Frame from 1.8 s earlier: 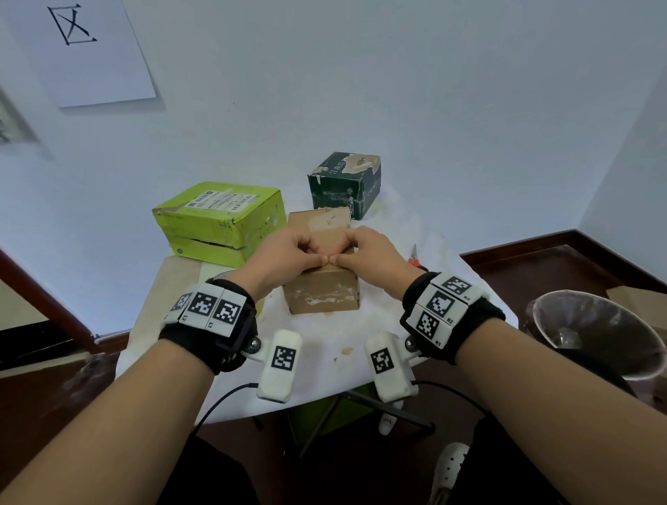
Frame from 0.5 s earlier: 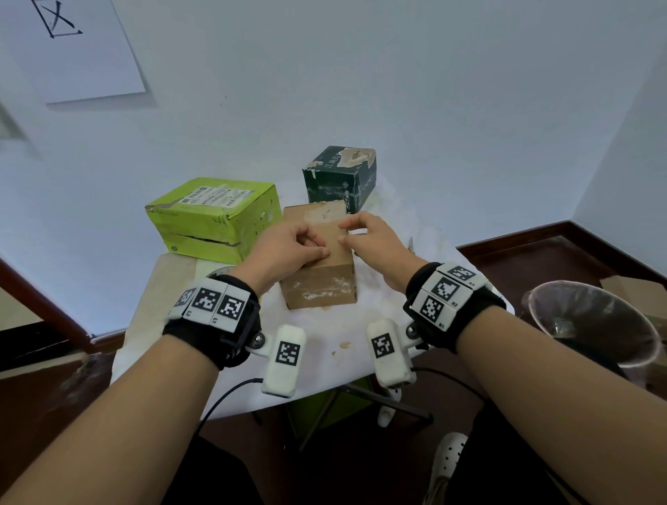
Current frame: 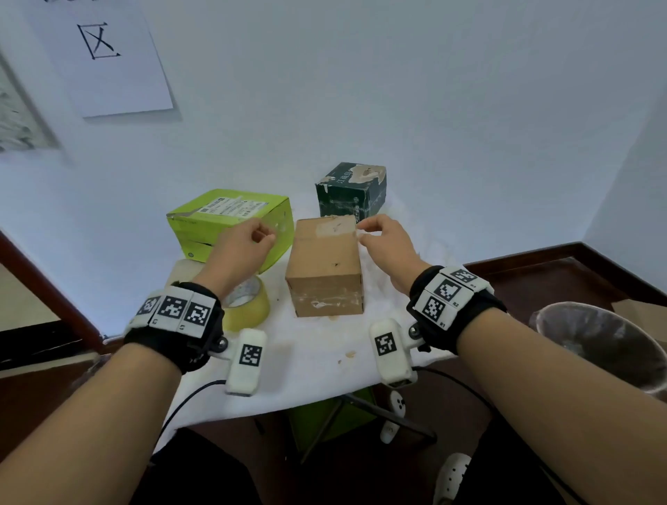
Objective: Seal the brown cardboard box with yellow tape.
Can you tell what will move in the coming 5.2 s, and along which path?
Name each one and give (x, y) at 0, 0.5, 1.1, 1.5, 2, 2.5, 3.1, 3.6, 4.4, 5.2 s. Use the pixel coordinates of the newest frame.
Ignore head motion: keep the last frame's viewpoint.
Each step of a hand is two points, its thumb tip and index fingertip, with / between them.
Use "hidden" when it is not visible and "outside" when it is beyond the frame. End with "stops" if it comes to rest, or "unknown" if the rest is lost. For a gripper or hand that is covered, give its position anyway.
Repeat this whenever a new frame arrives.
yellow tape roll: (245, 305) (236, 287) (307, 182) (337, 178) (381, 202) (392, 219) (379, 229) (398, 248) (389, 295) (389, 307)
left hand: (274, 230)/(274, 236) (224, 280)/(225, 284) (295, 208)/(288, 205) (327, 196)/(322, 196) (345, 159)/(346, 146) (374, 183)/(377, 179) (361, 198)/(363, 204) (371, 210)/(373, 213) (334, 260)/(333, 255) (340, 264)/(334, 264)
right hand: (360, 231)/(357, 224) (343, 215)/(330, 203) (322, 151)/(322, 158) (348, 157)/(349, 155) (371, 161)/(371, 162) (380, 171)/(376, 165) (381, 202)/(399, 191) (375, 218)/(385, 211) (366, 255)/(371, 263) (354, 282)/(365, 284)

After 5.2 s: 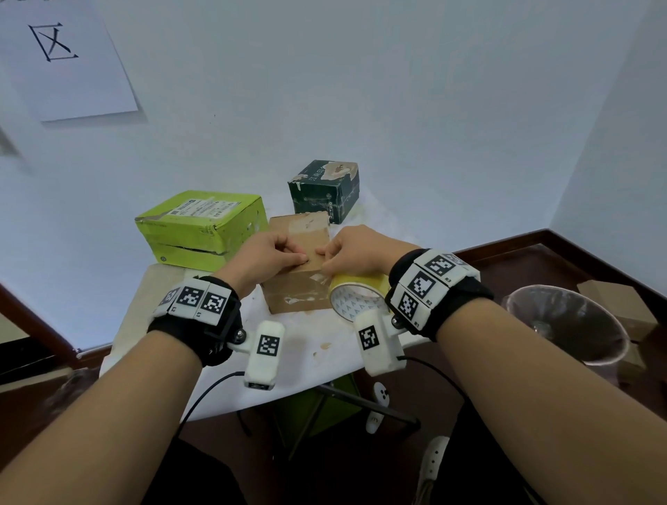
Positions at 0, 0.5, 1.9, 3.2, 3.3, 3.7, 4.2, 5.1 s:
yellow tape roll: (357, 296) (355, 294) (365, 278) (335, 301) (337, 302) (336, 308) (339, 311) (340, 314)
left hand: (309, 258)/(303, 258) (311, 258)/(302, 258) (344, 239)/(338, 245) (313, 237)/(307, 239) (316, 237)/(309, 241) (314, 239)/(305, 245) (315, 240)/(305, 246) (316, 245)/(306, 246)
right hand: (323, 274)/(334, 275) (322, 271)/(332, 272) (343, 229)/(358, 247) (323, 272)/(317, 288) (327, 272)/(320, 290) (327, 275)/(323, 292) (325, 278)/(322, 291) (325, 283)/(323, 300)

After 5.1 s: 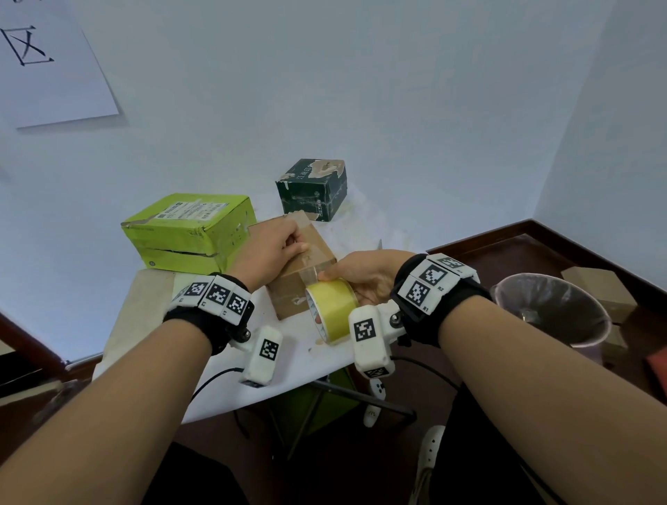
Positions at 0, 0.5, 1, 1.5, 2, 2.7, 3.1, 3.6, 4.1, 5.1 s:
brown cardboard box: (298, 267) (298, 267) (293, 265) (293, 258) (291, 255) (289, 250) (289, 250) (294, 250) (297, 243) (294, 242)
yellow tape roll: (332, 309) (331, 309) (329, 309) (330, 313) (316, 294) stops
red-handled scissors: hidden hidden (379, 249) (379, 249) (371, 258) (373, 260) (367, 254) (332, 213) (308, 207) (310, 209)
left hand: (306, 242)/(297, 243) (302, 240)/(298, 239) (293, 254)/(309, 254) (310, 259)/(317, 244) (304, 260)/(314, 246) (299, 257)/(311, 242) (302, 259)/(312, 242) (301, 255)/(314, 240) (279, 247)/(298, 209) (257, 255)/(276, 260)
right hand: (316, 278)/(315, 296) (315, 277)/(314, 297) (316, 276)/(314, 298) (317, 277)/(317, 299) (373, 263)/(380, 268) (371, 262)/(386, 255) (373, 263)/(372, 257) (335, 224)/(332, 215) (311, 215)/(306, 202) (313, 218)/(308, 202)

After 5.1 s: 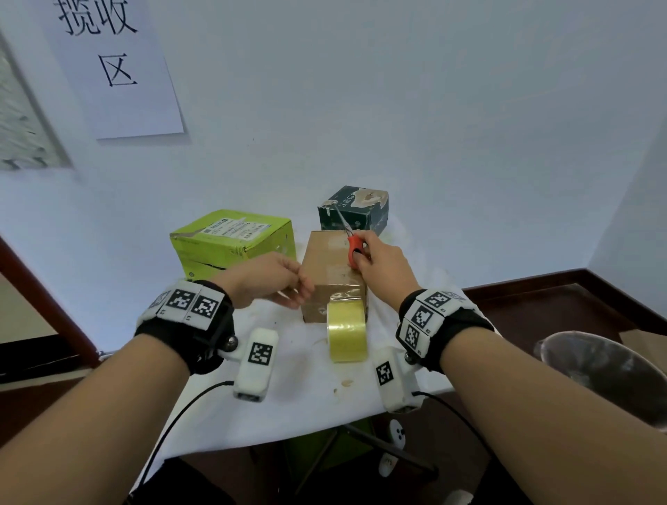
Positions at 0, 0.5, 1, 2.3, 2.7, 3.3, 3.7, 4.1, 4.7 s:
yellow tape roll: (347, 330) (332, 329) (330, 332) (330, 341) stops
red-handled scissors: (353, 243) (352, 244) (349, 249) (353, 248) (366, 245) (394, 299) (391, 296) (379, 293) (379, 300)
left hand: (294, 283)/(313, 291) (338, 294)/(344, 297) (340, 299)/(344, 304) (341, 303)/(344, 307) (346, 304)/(349, 310) stops
right hand: (354, 251)/(351, 234) (354, 254)/(348, 239) (351, 256)/(346, 243) (354, 257)/(349, 240) (362, 256)/(359, 250) (374, 301)/(397, 315) (379, 312)/(393, 322) (366, 308)/(382, 315) (374, 310)/(380, 311)

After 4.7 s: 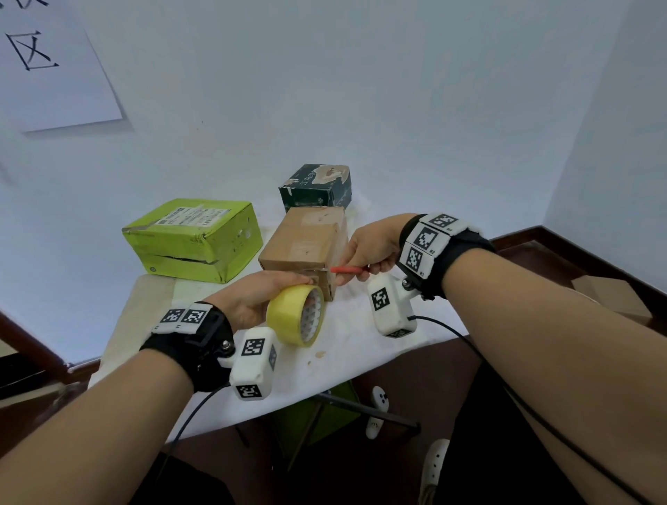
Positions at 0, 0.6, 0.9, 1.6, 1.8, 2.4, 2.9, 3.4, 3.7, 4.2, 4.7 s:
yellow tape roll: (296, 314) (295, 313) (292, 313) (230, 324) (186, 326) (194, 315) stops
red-handled scissors: (342, 270) (329, 273) (323, 275) (331, 285) (360, 299) (364, 282) stops
left hand: (312, 280)/(319, 282) (312, 282)/(318, 282) (311, 280)/(317, 279) (276, 287)/(277, 292) (226, 289)/(226, 294) (242, 247)/(249, 247) (286, 257)/(290, 249) (285, 259)/(289, 251) (284, 258)/(288, 250) (284, 256)/(289, 250) (297, 243)/(298, 228)
right hand: (340, 281)/(347, 283) (324, 288)/(335, 289) (316, 290)/(332, 290) (333, 291)/(345, 294) (366, 304)/(370, 299) (350, 230)/(345, 236) (296, 254)/(301, 248) (287, 260)/(307, 252) (293, 261)/(308, 254) (305, 242)/(305, 243) (319, 243)/(328, 231)

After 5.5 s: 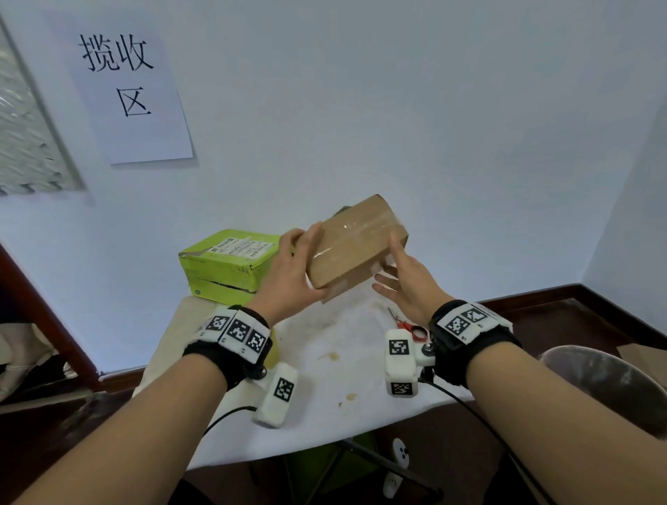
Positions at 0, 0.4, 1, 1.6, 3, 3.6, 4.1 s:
brown cardboard box: (352, 246) (360, 259) (355, 261) (340, 265) (347, 278) stops
left hand: (335, 288)/(318, 222) (333, 268)/(319, 229) (307, 270)/(310, 246) (302, 258)/(294, 252) (308, 257)/(298, 260) (343, 291)/(334, 220) (345, 275)/(324, 227)
right hand: (387, 237)/(382, 253) (421, 232)/(402, 242) (394, 251)/(393, 263) (359, 286)/(382, 232) (343, 258)/(372, 236) (338, 243)/(348, 218) (404, 327)/(417, 328)

